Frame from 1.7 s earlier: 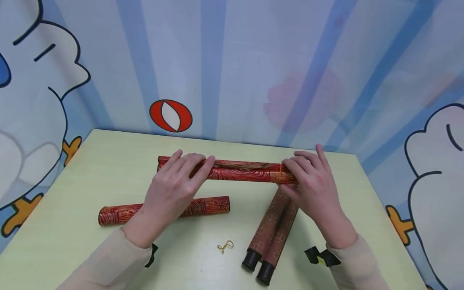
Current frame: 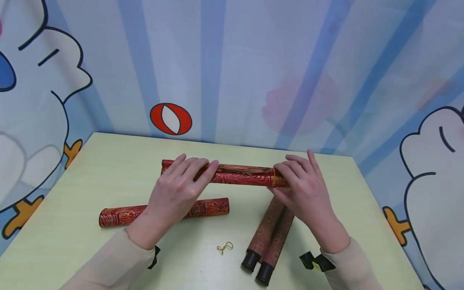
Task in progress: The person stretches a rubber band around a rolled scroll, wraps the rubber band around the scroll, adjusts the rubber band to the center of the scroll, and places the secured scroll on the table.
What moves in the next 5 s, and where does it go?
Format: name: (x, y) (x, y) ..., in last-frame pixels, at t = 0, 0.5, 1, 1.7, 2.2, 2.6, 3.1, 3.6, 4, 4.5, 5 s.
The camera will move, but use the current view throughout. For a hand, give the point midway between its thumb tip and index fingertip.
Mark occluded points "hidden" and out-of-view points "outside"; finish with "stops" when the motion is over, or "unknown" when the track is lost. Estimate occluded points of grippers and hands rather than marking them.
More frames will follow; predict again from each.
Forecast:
right hand: (270, 175) (263, 174) (267, 172) (260, 171) (266, 170) (268, 170) (268, 170) (267, 171) (266, 171) (260, 171) (265, 170)

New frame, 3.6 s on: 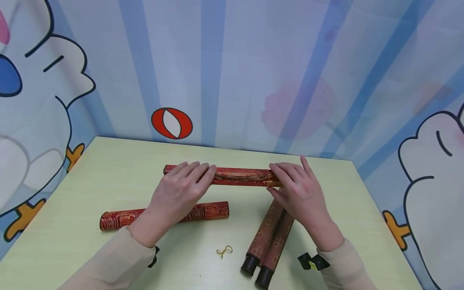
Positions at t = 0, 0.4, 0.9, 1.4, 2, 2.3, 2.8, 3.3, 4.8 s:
right hand: (267, 175) (265, 174) (259, 175) (264, 173) (258, 173) (266, 174) (256, 176) (261, 178) (256, 172)

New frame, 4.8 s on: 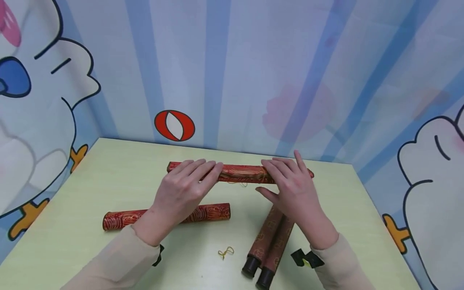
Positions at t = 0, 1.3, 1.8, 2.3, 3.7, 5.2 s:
red and gold patterned rolled scroll: (240, 173) (239, 177) (240, 178) (235, 179) (239, 176) (221, 178)
left hand: (216, 168) (215, 169) (215, 171) (213, 172) (217, 170) (201, 174)
right hand: (258, 174) (255, 176) (246, 177) (249, 179) (247, 175) (249, 179)

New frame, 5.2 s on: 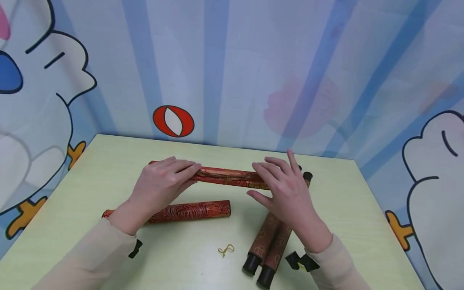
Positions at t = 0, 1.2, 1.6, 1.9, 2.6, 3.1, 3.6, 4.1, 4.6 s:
red and gold patterned rolled scroll: (220, 176) (173, 162) (170, 163) (169, 162) (167, 160) (169, 151) stops
left hand: (200, 171) (159, 160) (157, 161) (156, 160) (156, 156) (161, 157) (169, 158) (183, 166) (193, 182)
right hand: (249, 176) (256, 199) (259, 205) (261, 207) (260, 207) (258, 205) (257, 203) (250, 195) (246, 188)

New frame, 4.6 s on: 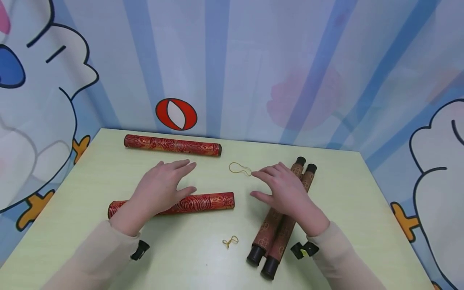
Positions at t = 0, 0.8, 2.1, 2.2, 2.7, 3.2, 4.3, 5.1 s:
yellow rubber band: (231, 241) (231, 241) (231, 241) (231, 241) (233, 239) (230, 236) (235, 199) (235, 187)
left hand: (197, 175) (209, 206) (225, 232) (225, 233) (229, 233) (227, 227) (232, 191) (226, 184)
right hand: (250, 181) (252, 184) (258, 202) (258, 203) (256, 205) (256, 205) (233, 198) (244, 187)

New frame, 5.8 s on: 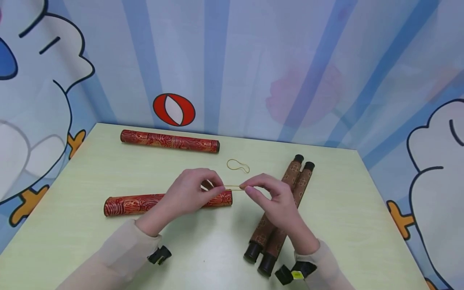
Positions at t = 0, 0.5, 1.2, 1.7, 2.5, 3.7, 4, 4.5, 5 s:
red and gold patterned rolled scroll: (168, 202) (168, 202) (168, 202) (168, 202) (168, 202) (168, 203) (168, 204) (167, 204) (174, 183)
yellow rubber band: (233, 188) (235, 191) (230, 187) (237, 185) (246, 184) (256, 191) (257, 193) (257, 195) (258, 191)
left hand: (224, 188) (232, 192) (231, 179) (238, 186) (206, 182) (182, 200) (182, 200) (180, 199) (185, 180)
right hand: (243, 185) (244, 183) (228, 194) (225, 192) (236, 183) (243, 187) (243, 188) (243, 189) (245, 186)

